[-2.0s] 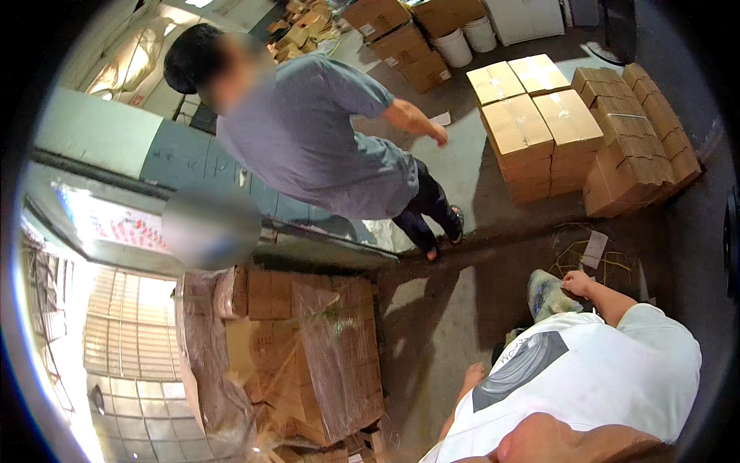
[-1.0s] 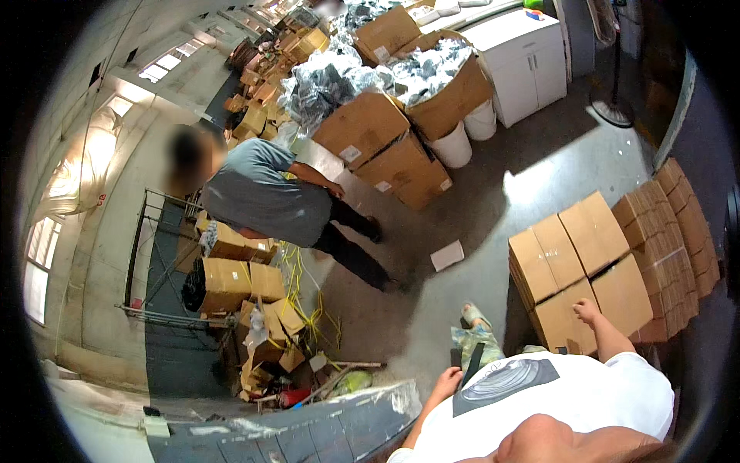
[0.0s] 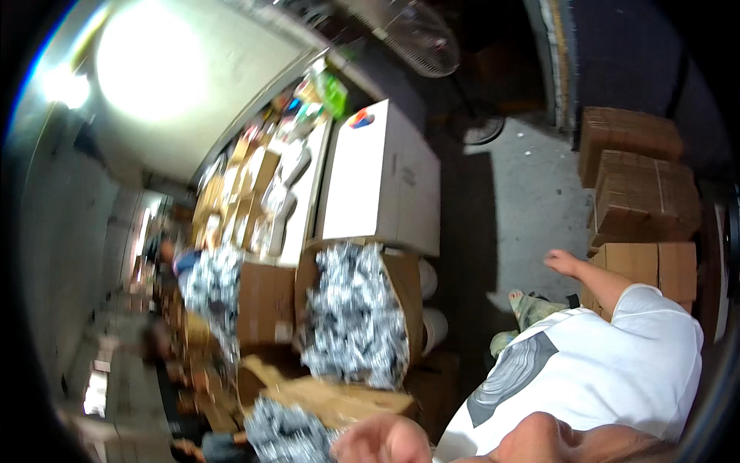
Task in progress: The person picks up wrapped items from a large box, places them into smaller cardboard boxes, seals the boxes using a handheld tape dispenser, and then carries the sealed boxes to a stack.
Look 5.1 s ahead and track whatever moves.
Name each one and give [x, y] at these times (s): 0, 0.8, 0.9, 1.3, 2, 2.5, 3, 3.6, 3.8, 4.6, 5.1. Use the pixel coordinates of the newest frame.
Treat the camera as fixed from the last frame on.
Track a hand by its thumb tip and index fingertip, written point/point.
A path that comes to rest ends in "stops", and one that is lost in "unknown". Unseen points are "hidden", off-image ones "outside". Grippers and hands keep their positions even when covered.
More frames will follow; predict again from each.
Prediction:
stack of flattened cardboard boxes: hidden hidden hidden [656, 148] [634, 150] [545, 115] [385, 112] [309, 130] [334, 146] [360, 189] [364, 186]
left hand: [343, 403]/[326, 412] [512, 205]/[507, 197] [529, 205]/[529, 198] [558, 161]/[555, 160] [572, 160]/[567, 163] [486, 117]/[492, 125] [364, 105]/[352, 92] [260, 129]/[255, 120] [289, 149]/[285, 143] [338, 258]/[329, 271] [355, 300]/[348, 318]
right hand: [545, 263]/[546, 263] [608, 180]/[611, 182] [616, 163]/[620, 164] [625, 144]/[624, 141] [624, 153]/[623, 151] [568, 123]/[559, 115] [456, 177]/[431, 159] [350, 168]/[326, 166] [352, 177]/[325, 174] [369, 191]/[343, 190] [373, 180]/[351, 181]

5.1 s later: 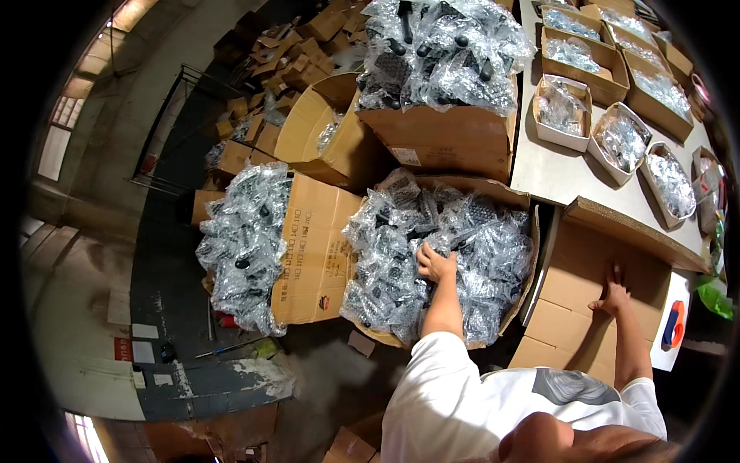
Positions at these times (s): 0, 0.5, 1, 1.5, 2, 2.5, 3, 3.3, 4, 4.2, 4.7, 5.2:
white cardboard tray: [669, 184] [669, 184] [669, 184] [669, 184] [669, 184] [669, 184] [669, 184] [663, 190] [662, 181] [682, 179] [671, 322] [622, 284]
clear bags of metal hardware: [671, 182] [671, 182] [671, 182] [671, 182] [671, 182] [671, 182] [671, 182] [667, 189] [673, 180] [696, 181] [691, 329] [675, 316]
bubble-wrapped black part: [437, 249] [458, 284] [606, 273] [612, 261] [612, 261] [612, 261] [612, 261] [612, 261] [612, 261] [612, 261] [612, 261] hidden
bubble-wrapped black part: hidden hidden [443, 214] [549, 286] [591, 273] [596, 283] [596, 283] [596, 283] [596, 283] [596, 283] [596, 283] hidden
bubble-wrapped black part: hidden hidden hidden hidden [506, 213] [586, 285] [605, 270] [605, 270] [605, 270] [605, 270] hidden hidden
bubble-wrapped black part: hidden hidden hidden hidden hidden [415, 202] [577, 272] [623, 288] [621, 290] [620, 291] [608, 291] [605, 294]
left hand: [450, 253]/[427, 244] [445, 283]/[432, 273] [452, 229]/[429, 220] [533, 240]/[532, 233] [500, 246]/[501, 242] [427, 214]/[410, 204] [555, 311]/[563, 294] [595, 321]/[606, 303] [584, 310]/[592, 273] [586, 308]/[595, 270] [587, 276]/[575, 242] [589, 287]/[590, 247]
right hand: [592, 312]/[610, 268] [540, 307]/[543, 286] [600, 266]/[597, 255] [546, 285]/[555, 265] [576, 280]/[589, 267] [587, 306]/[591, 293] [690, 247]/[692, 244] [679, 222]/[680, 228] [682, 213]/[676, 210] [702, 229]/[698, 225] [675, 379]/[678, 357] [608, 326]/[615, 316]

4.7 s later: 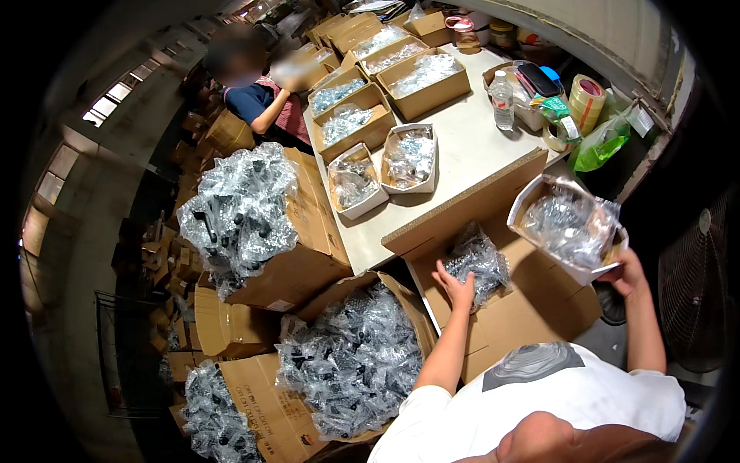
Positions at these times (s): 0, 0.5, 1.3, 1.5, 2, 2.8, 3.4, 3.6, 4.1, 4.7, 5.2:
small brown cardboard box: hidden hidden [510, 299] [510, 299] [497, 271] [503, 258] [501, 258] [497, 259] [499, 264] [499, 263] [501, 254]
blue and orange tape dispenser: [582, 218] [582, 218] [582, 218] [582, 218] [587, 219] [594, 219] [515, 259] [513, 262] [520, 278] [518, 270] [531, 302]
white cardboard tray: [567, 228] [510, 247] [580, 202] [529, 116] [471, 146] [481, 139] stops
clear bags of metal hardware: [567, 225] [540, 236] [504, 250] [504, 250] [504, 250] hidden hidden hidden hidden hidden hidden
left hand: [471, 273]/[438, 262] [480, 278]/[453, 254] [526, 355]/[538, 340] [529, 362]/[545, 338] [493, 293]/[483, 287] [508, 274]/[493, 248] [488, 236]/[504, 242] [489, 233]/[488, 235] [475, 215]/[470, 223] [512, 310]/[493, 265] [512, 296]/[490, 251]
right hand: [615, 255]/[602, 239] [527, 284]/[520, 276] [579, 249]/[599, 231] [554, 151]/[567, 140] [476, 172]/[473, 148] [586, 237]/[589, 227] [521, 286]/[530, 265] [521, 289]/[530, 268] [523, 300]/[533, 281] [523, 290]/[523, 263] [537, 322]/[537, 297]

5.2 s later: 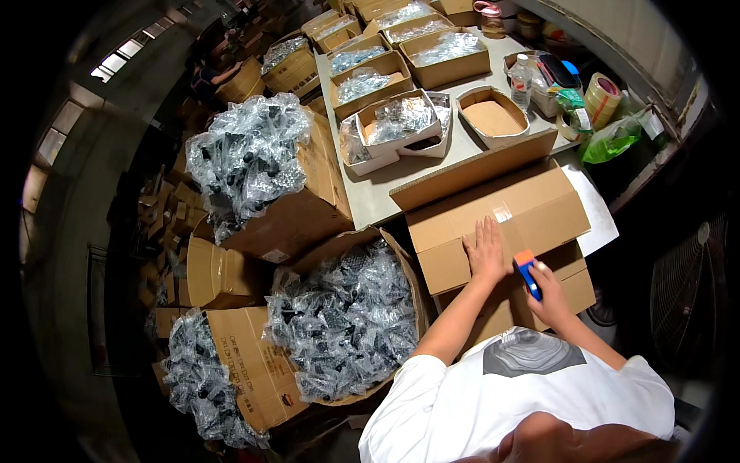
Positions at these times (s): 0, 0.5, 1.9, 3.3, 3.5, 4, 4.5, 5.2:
small brown cardboard box: [499, 228] [499, 223] [499, 256] [519, 246] [523, 241] [520, 243] [529, 241] [516, 256]
blue and orange tape dispenser: [528, 274] [548, 291] [530, 231] [530, 231] [522, 224] [471, 256] [503, 248] [553, 234]
left hand: [508, 269]/[491, 221] [524, 262]/[516, 227] [453, 299]/[439, 313] [473, 255]/[467, 263] [474, 255]/[467, 263] [439, 258]/[453, 252] [460, 262]/[459, 266] [459, 232]/[451, 223]
right hand: [532, 295]/[535, 270] [541, 280]/[543, 277] [446, 239]/[446, 227] [486, 223]/[484, 208] [524, 249]/[521, 231] [500, 265]/[482, 247] [530, 251]/[500, 243] [571, 242]/[556, 215]

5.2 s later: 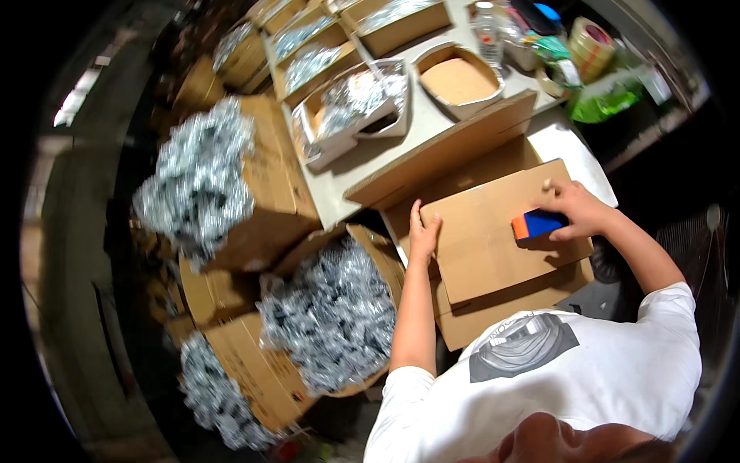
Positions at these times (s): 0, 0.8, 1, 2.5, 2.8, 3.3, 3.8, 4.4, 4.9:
small brown cardboard box: [503, 235] [562, 229] [545, 237] [548, 246] [575, 236] [563, 220] [533, 228] [471, 271] [426, 416]
blue and orange tape dispenser: [539, 223] [518, 232] [518, 232] [518, 232] [518, 232] [568, 203] [571, 170] [556, 215] [556, 215]
left hand: [435, 218]/[426, 207] [514, 191]/[509, 193] [502, 195]/[502, 199] [515, 182]/[507, 182] [522, 219]/[516, 220] [526, 217]/[520, 221] [550, 261]/[525, 248] [427, 297]/[431, 291] [413, 386]/[413, 357]
right hand: [561, 230]/[542, 199] [538, 261]/[553, 243] [532, 257]/[540, 238] [540, 224]/[529, 241] [551, 213]/[543, 214] [577, 199]/[584, 193] [569, 176]/[581, 175] [528, 225]/[529, 209] [486, 278]/[481, 283]

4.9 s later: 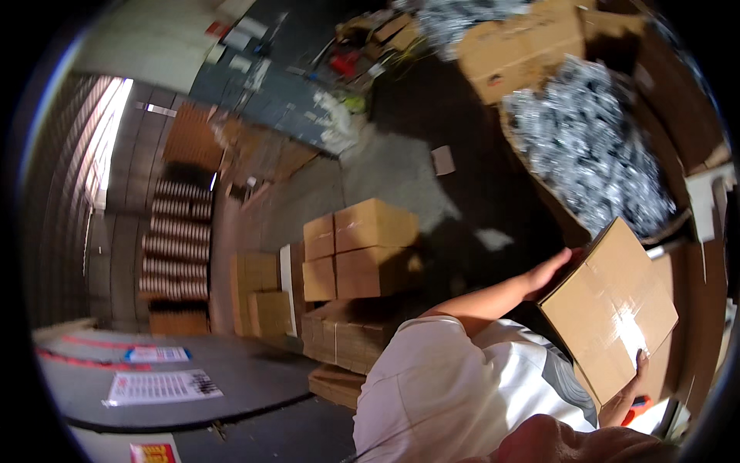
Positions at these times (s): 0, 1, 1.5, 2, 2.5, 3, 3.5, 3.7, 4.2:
small brown cardboard box: [609, 313] [278, 284] [292, 279] [289, 279] hidden hidden hidden hidden hidden
bubble-wrapped black part: hidden hidden hidden hidden [585, 192] [598, 295] [680, 327] [680, 311] [680, 311]
bubble-wrapped black part: hidden hidden hidden hidden hidden hidden [591, 214] [587, 223] [629, 260]
left hand: [561, 252]/[576, 248] [312, 305]/[318, 302] [314, 302]/[321, 306] [419, 237]/[411, 225] [568, 201]/[579, 194] [614, 276]/[619, 271] [596, 215]/[604, 216] [599, 197]/[601, 195] [640, 252]/[649, 234]
right hand: [642, 350]/[633, 340] [460, 269]/[469, 252] [507, 280]/[515, 274] [482, 291]/[495, 286] [550, 343]/[561, 339] [586, 305]/[615, 290] [672, 303]/[680, 294] [623, 265]/[640, 248] [655, 271]/[654, 264]

